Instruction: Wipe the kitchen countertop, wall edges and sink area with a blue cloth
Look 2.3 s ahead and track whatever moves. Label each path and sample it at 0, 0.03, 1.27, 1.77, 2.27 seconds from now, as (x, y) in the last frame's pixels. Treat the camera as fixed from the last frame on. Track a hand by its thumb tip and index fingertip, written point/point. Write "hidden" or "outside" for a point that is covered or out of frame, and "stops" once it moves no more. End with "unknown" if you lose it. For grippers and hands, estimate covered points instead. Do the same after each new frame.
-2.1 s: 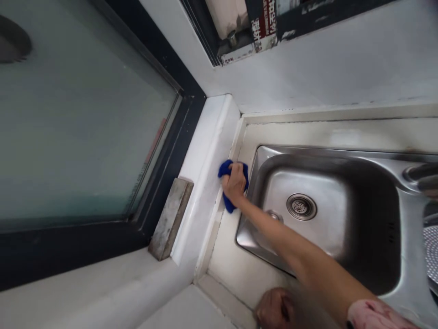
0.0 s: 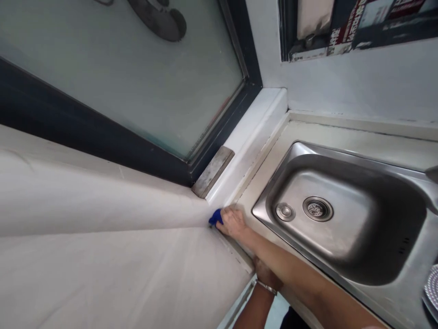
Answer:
blue cloth: (217, 218) (219, 214) (239, 204) (237, 208) (239, 208)
right hand: (218, 220)/(222, 216) (220, 217)/(224, 212) (221, 222)/(216, 220) (218, 230)/(214, 230) (222, 229)/(210, 228)

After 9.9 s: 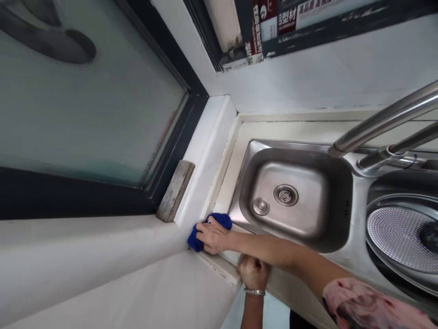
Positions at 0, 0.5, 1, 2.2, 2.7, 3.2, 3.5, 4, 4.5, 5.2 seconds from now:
blue cloth: (209, 230) (226, 178) (240, 137) (275, 124) (248, 124) (292, 127) (251, 124) (290, 123) (257, 120) (326, 117)
right hand: (205, 247)/(204, 242) (224, 184)/(221, 182) (242, 139)/(240, 134) (268, 124)/(268, 126) (245, 125)/(246, 126) (287, 129)/(292, 129) (249, 125)/(250, 126) (292, 123)/(293, 121) (256, 117)/(258, 116) (328, 116)/(330, 110)

